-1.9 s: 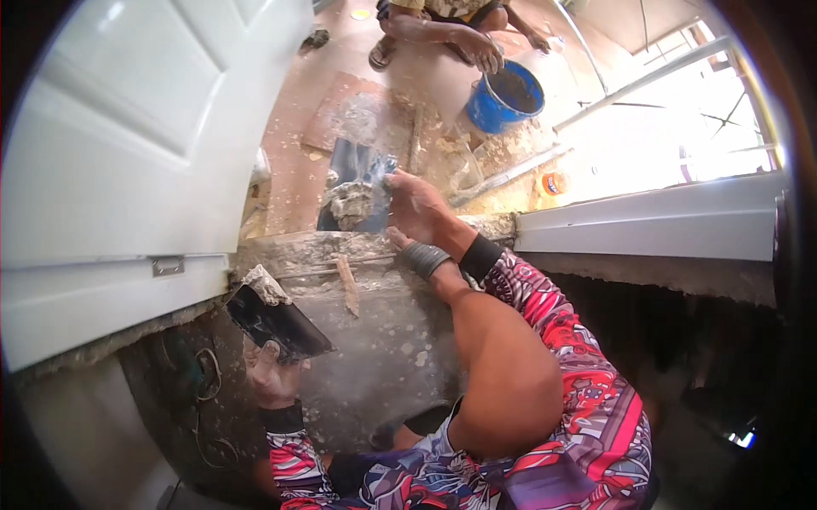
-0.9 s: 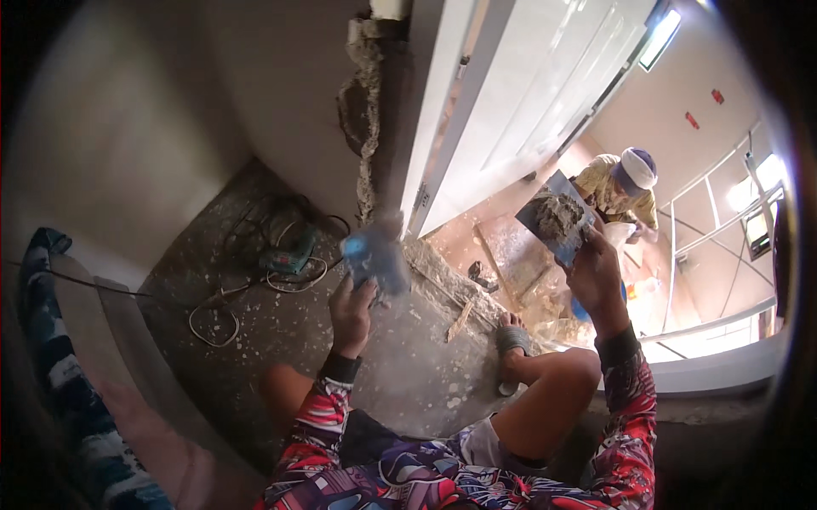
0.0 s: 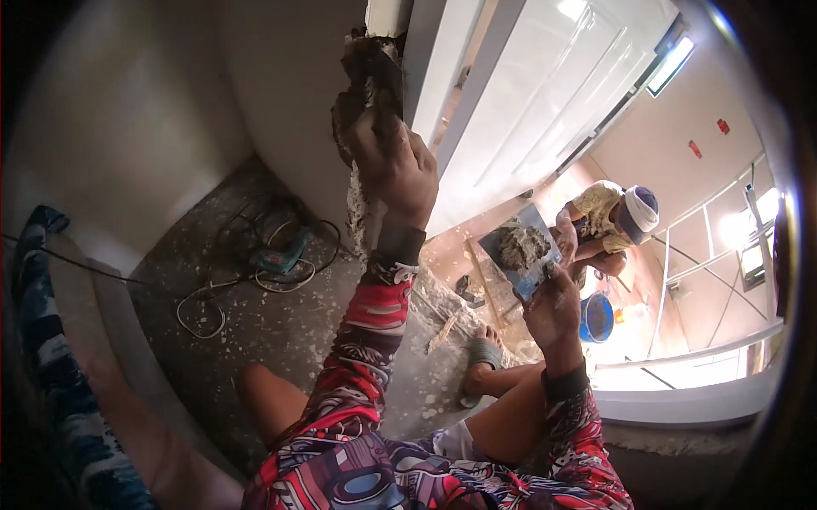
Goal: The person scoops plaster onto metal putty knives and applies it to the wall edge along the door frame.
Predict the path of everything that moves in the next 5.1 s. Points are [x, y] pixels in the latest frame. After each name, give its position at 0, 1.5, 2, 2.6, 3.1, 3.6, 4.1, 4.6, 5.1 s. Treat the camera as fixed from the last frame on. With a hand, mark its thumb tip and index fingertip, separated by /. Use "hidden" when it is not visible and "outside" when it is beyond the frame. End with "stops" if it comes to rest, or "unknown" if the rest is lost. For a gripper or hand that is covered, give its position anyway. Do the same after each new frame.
rectangular metal putty knife: [375, 76] [377, 71] [376, 63] [376, 69] [388, 187] [442, 285] [414, 282] [406, 281] [354, 119]
rectangular metal putty knife: [521, 250] [509, 258] [508, 258] [510, 257] [487, 255] [475, 259] [472, 274] [480, 252] [485, 249]
left hand: [401, 127]/[391, 94] [360, 115]/[360, 97] [353, 101]/[355, 90] [351, 94]/[355, 78] [361, 206]/[362, 191] [399, 286]/[428, 274] [400, 280]/[406, 275] [388, 279]/[401, 266] [354, 163]/[354, 151]
right hand: [554, 269]/[540, 254] [542, 275]/[527, 261] [545, 272]/[525, 260] [542, 272]/[524, 258] [523, 266]/[509, 261] [507, 262]/[490, 257] [494, 270]/[483, 269] [500, 251]/[492, 254] [518, 258]/[503, 254]

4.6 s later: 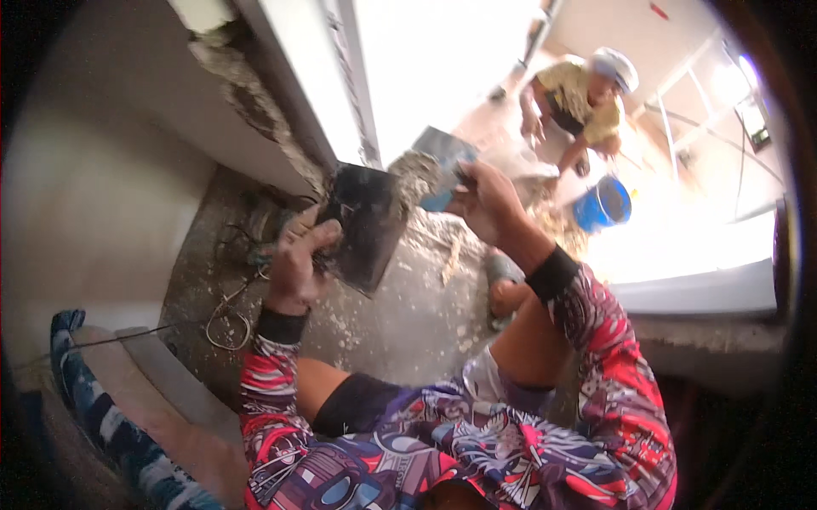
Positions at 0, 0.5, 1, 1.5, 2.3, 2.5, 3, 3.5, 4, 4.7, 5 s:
rectangular metal putty knife: [364, 227] [249, 101] [253, 52] [245, 51] [262, 76] [253, 89] [227, 54] [236, 53] [244, 50] [337, 190] [348, 212]
rectangular metal putty knife: [440, 170] [446, 165] [457, 166] [452, 167] [398, 188] [419, 186] [428, 189] [436, 185] [439, 184] [439, 174] [427, 185]
left hand: [344, 232]/[355, 214] [267, 139]/[263, 128] [298, 87]/[269, 59] [296, 82]/[276, 54] [260, 95]/[253, 83] [233, 115]/[236, 114] [219, 90]/[216, 82] [226, 72]/[218, 64] [229, 83]/[227, 73] [296, 211]/[298, 208] [307, 222]/[312, 209]
right hand: [462, 162]/[455, 168] [485, 163]/[467, 164] [496, 165]/[480, 165] [493, 166]/[475, 164] [428, 184]/[413, 183] [442, 185]/[426, 185] [470, 186]/[452, 185] [478, 184]/[461, 180] [479, 184]/[466, 181] [478, 173]/[465, 172] [471, 173]/[459, 172]

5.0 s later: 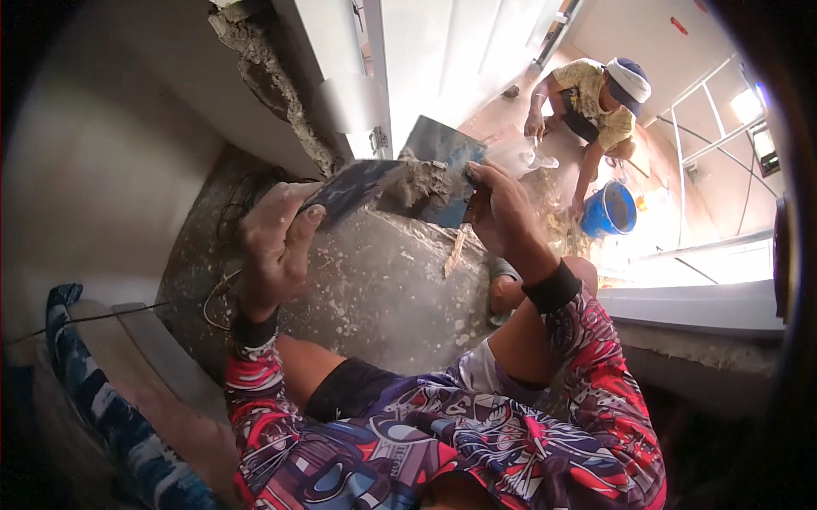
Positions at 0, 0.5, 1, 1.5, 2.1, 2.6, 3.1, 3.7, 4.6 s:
rectangular metal putty knife: [352, 191] [370, 210] [374, 212] [378, 213] [379, 217] [347, 186] [256, 75] [270, 35] [241, 35]
rectangular metal putty knife: [433, 171] [426, 193] [423, 201] [431, 190] [437, 172] [428, 157] [426, 153] [436, 152] [435, 153]
left hand: [310, 199]/[316, 187] [320, 208]/[336, 194] [347, 204]/[355, 193] [357, 209]/[363, 207] [358, 208]/[373, 204] [315, 190]/[331, 174] [270, 113]/[265, 105] [312, 58]/[287, 30] [244, 57]/[233, 58]
right hand: [478, 162]/[465, 159] [460, 166]/[450, 172] [448, 175]/[442, 180] [451, 172]/[448, 180] [462, 164]/[447, 168] [455, 151]/[435, 155] [471, 145]/[450, 147] [479, 148]/[458, 146] [481, 148]/[462, 145]

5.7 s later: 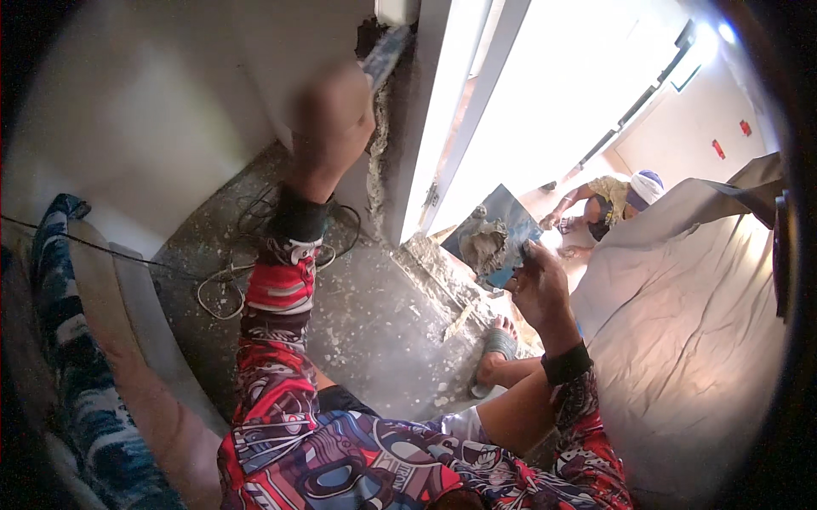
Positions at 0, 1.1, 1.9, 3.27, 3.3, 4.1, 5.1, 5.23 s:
rectangular metal putty knife: [384, 56] [411, 264] [415, 270] [364, 88] [369, 82] [387, 77] [371, 63] [377, 61]
rectangular metal putty knife: [492, 236] [465, 247] [465, 260] [477, 234] [478, 235] [495, 235] stops
left hand: [366, 78]/[362, 73] [369, 278]/[375, 263] [398, 266]/[407, 256] [364, 128]/[348, 109] [365, 123]/[349, 104] [400, 120]/[403, 101] [349, 79]/[350, 67] [360, 80]/[354, 67]
right hand: [531, 244]/[517, 240] [501, 243]/[485, 241] [487, 250]/[478, 255] [515, 239]/[504, 239] [515, 239]/[504, 239] [533, 239]/[520, 237] stops

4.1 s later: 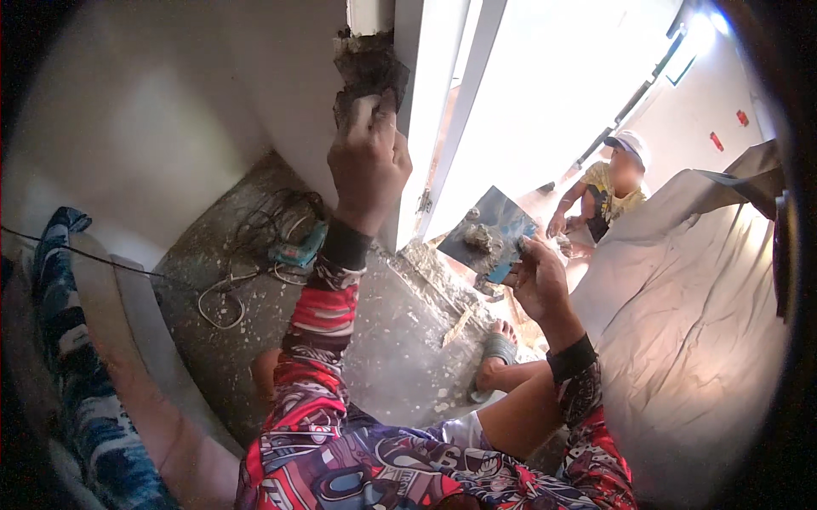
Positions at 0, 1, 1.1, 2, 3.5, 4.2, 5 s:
rectangular metal putty knife: [373, 83] [355, 70] [361, 68] [390, 255] [406, 242] [401, 244] [421, 268]
rectangular metal putty knife: [489, 235] [492, 233] [490, 232] [454, 248] [466, 260] [471, 256] [469, 249]
left hand: [388, 124]/[390, 105] [334, 87]/[335, 75] [345, 87]/[340, 75] [358, 226]/[373, 217] [393, 268]/[384, 269] [379, 271]/[373, 278] [411, 296]/[406, 295]
right hand: [527, 237]/[514, 236] [528, 236]/[515, 233] [527, 236]/[514, 232] [492, 246]/[475, 240] [497, 265]/[484, 255] [503, 260]/[491, 246] [502, 253]/[489, 239]

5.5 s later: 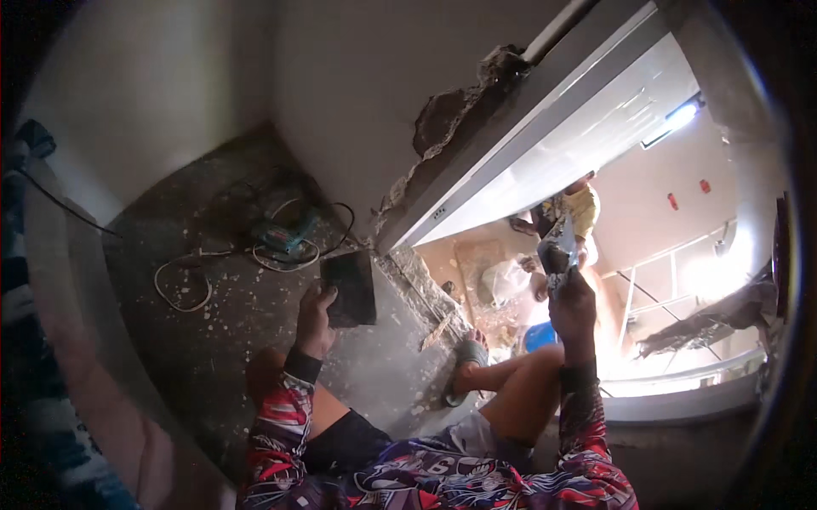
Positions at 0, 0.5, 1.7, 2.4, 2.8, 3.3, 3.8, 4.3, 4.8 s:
rectangular metal putty knife: [349, 288] [271, 283] [287, 254] [331, 314] [359, 286] [342, 243] [401, 267] [401, 278] [341, 280]
rectangular metal putty knife: [558, 247] [387, 279] [414, 258] [381, 263] [402, 274] [394, 284] [403, 250] [406, 249] [403, 265]
left hand: [340, 290]/[342, 284] [258, 299]/[259, 287] [267, 278]/[248, 258] [322, 322]/[317, 318] [353, 298]/[347, 290] [334, 274]/[323, 259] [368, 293]/[374, 276] [368, 305]/[394, 286] [326, 316]/[328, 296]
right hand: [558, 279]/[554, 270] [432, 267]/[420, 271] [444, 269]/[434, 249] [406, 279]/[391, 259] [412, 302]/[397, 262] [409, 294]/[396, 277] [421, 256]/[410, 251] [422, 260]/[416, 258] [429, 260]/[420, 255]

